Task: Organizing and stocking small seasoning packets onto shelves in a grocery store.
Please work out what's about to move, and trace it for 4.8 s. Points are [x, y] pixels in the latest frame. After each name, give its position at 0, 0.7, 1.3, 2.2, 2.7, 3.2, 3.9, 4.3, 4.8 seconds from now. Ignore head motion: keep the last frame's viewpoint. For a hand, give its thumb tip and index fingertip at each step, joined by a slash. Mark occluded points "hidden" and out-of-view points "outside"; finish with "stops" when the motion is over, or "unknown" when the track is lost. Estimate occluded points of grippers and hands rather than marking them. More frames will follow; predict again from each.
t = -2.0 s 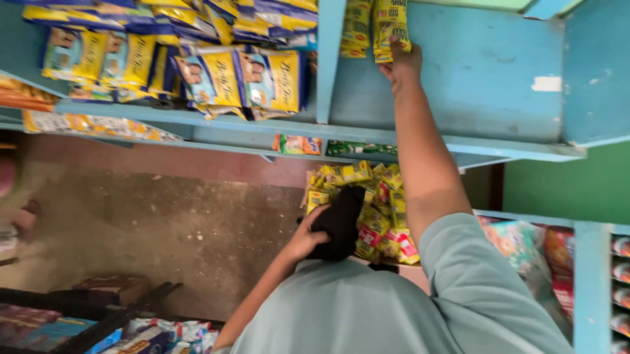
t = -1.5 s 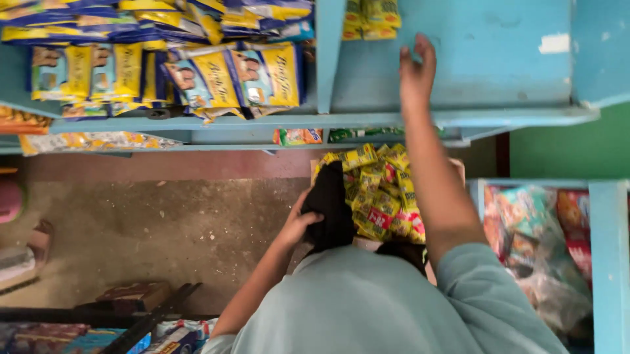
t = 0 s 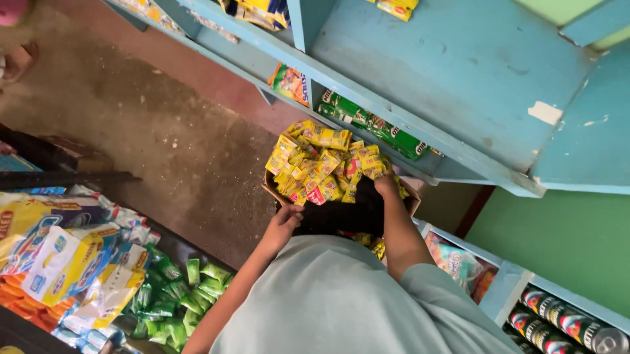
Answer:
black cloth: [340, 213] [364, 235] [396, 262] [389, 265] [384, 267] [403, 214] [402, 193] [394, 179] [366, 204]
yellow Magic Sarap sachet bundle: [368, 163] [350, 174] [338, 192] [338, 236] [337, 235] [337, 209] [342, 204] [347, 203] [309, 169]
left hand: [302, 215]/[303, 209] [347, 193]/[338, 168] [323, 170]/[338, 173] [357, 272]/[368, 201] [340, 275]/[361, 200] [338, 225]/[344, 197] [340, 223]/[344, 183] [343, 223]/[348, 191] [322, 183]/[310, 155]
right hand: [376, 175]/[386, 168] [377, 212]/[385, 199] [397, 229]/[392, 207] [370, 231]/[372, 228] [369, 222]/[365, 220] [480, 202]/[453, 167] [437, 169]/[436, 153] [392, 169]/[404, 159] [342, 218]/[362, 199]

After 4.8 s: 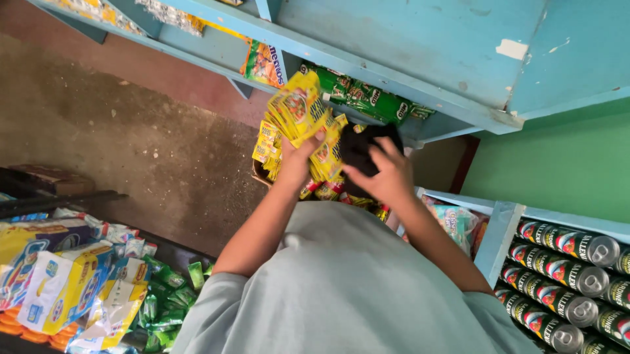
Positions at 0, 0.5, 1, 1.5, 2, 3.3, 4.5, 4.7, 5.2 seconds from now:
black cloth: [368, 152] [360, 169] [380, 167] [373, 189] [350, 187] [373, 174] [395, 177] [395, 177] [363, 177]
yellow Magic Sarap sachet bundle: [309, 126] [309, 132] [308, 135] [327, 136] [316, 135] [334, 174] [356, 177] [356, 180] [340, 141]
left hand: [324, 137]/[308, 113] [333, 135]/[313, 107] [320, 142]/[300, 114] [328, 141]/[321, 120] [287, 104]/[304, 107] [328, 146]/[342, 149] [359, 202]/[353, 162] [353, 206]/[351, 170] [338, 143]/[325, 135]
right hand: [347, 170]/[364, 149] [345, 170]/[359, 149] [375, 152]/[386, 138] [364, 180]/[364, 166] [338, 200]/[335, 163] [357, 170]/[371, 131] [378, 164]/[397, 156] [377, 163]/[396, 157] [350, 173]/[360, 154]

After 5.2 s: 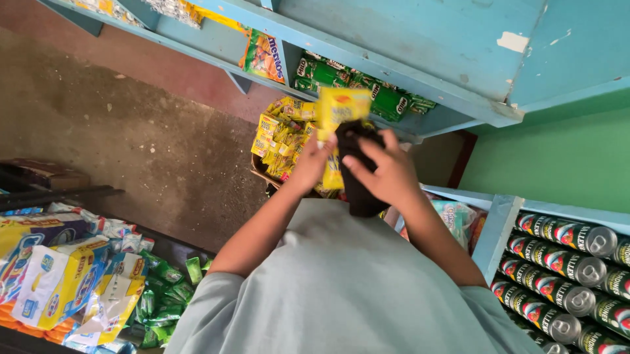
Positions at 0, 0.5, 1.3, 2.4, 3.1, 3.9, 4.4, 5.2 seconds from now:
black cloth: [360, 167] [361, 181] [342, 170] [332, 115] [340, 133] [307, 150] [318, 162] [283, 146]
yellow Magic Sarap sachet bundle: [338, 133] [333, 132] [305, 146] [293, 121] [270, 88] [275, 119] [303, 98] outside
left hand: [336, 134]/[323, 127] [332, 138]/[329, 123] [306, 145]/[301, 123] [284, 101]/[303, 110] [251, 71]/[299, 71] [254, 84]/[287, 89] [306, 123]/[324, 135] [257, 126]/[276, 126]
right hand: [348, 164]/[357, 145] [347, 177]/[347, 153] [334, 162]/[334, 143] [331, 90]/[333, 76] [341, 107]/[349, 89] [297, 121]/[296, 79] [327, 90]/[335, 82] outside

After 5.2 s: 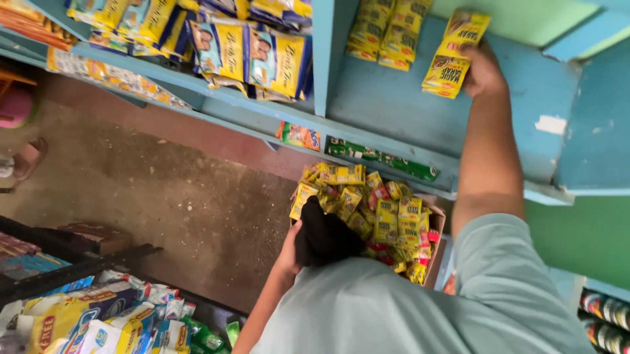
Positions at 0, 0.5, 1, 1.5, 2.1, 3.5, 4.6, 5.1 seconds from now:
black cloth: [323, 238] [324, 226] [329, 231] [353, 249] [314, 279] [356, 299] [397, 303] [444, 284]
yellow Magic Sarap sachet bundle: [456, 54] [436, 36] [431, 48] hidden hidden hidden hidden hidden
yellow Magic Sarap sachet bundle: [385, 221] [385, 221] [385, 221] [385, 221] [380, 227] [349, 240] [342, 229] [384, 254]
left hand: [299, 222]/[314, 217] [303, 212]/[318, 209] [313, 201]/[322, 209] [343, 246]/[329, 236] [264, 298]/[261, 293] [352, 244]/[353, 251] [329, 227]/[321, 210] [382, 270]/[367, 236]
right hand: [460, 54]/[458, 38] [440, 36]/[445, 32] [387, 156]/[411, 128] [360, 270]/[364, 244] [381, 249]/[387, 225] [390, 269]/[386, 262] [430, 326]/[431, 272] [465, 317]/[485, 286]

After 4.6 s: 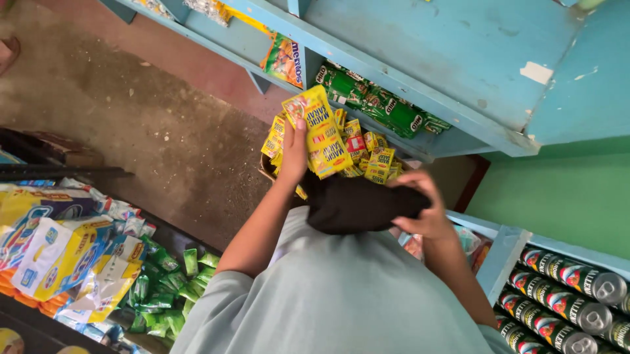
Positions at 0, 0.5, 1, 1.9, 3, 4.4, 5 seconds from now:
black cloth: [362, 205] [409, 164] [404, 171] [418, 186] [413, 177] [401, 172] [382, 178]
yellow Magic Sarap sachet bundle: [319, 132] [357, 153] [357, 168] [362, 184] [341, 183] [344, 196] [336, 179]
left hand: [304, 120]/[300, 111] [352, 166]/[342, 134] [357, 190]/[353, 149] [356, 205]/[364, 163] [322, 176]/[339, 161] [313, 155]/[350, 162] [335, 195]/[342, 178]
right hand: [391, 226]/[401, 178] [423, 195]/[448, 166] [397, 172]/[438, 149] [399, 208]/[419, 166] [400, 178]/[427, 144] [393, 168]/[420, 147] [375, 177]/[390, 145]

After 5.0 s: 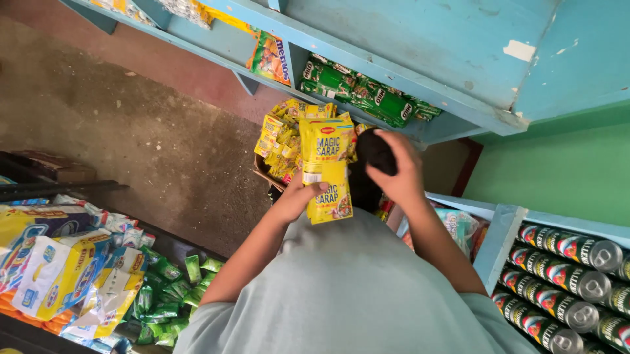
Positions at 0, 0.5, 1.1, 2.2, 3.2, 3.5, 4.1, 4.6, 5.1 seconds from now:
black cloth: [372, 165] [371, 168] [364, 181] [359, 184] [369, 169] [369, 168] [375, 167] [365, 169] [361, 177]
yellow Magic Sarap sachet bundle: [327, 169] [330, 152] [317, 124] [310, 138] [334, 156] [331, 162] [340, 167] [334, 169] [315, 142]
left hand: [327, 186]/[333, 169] [332, 174]/[330, 148] [327, 150]/[310, 121] [308, 153]/[292, 128] [318, 142]/[318, 125] [314, 142]/[334, 135] [332, 169]/[329, 138] [337, 183]/[338, 159] [313, 150]/[317, 138]
right hand: [366, 165]/[378, 132] [354, 174]/[373, 144] [344, 202]/[359, 165] [349, 200]/[359, 162] [357, 175]/[371, 137] [357, 166]/[372, 136] [359, 174]/[380, 138] [353, 175]/[363, 136] [349, 194]/[352, 155]

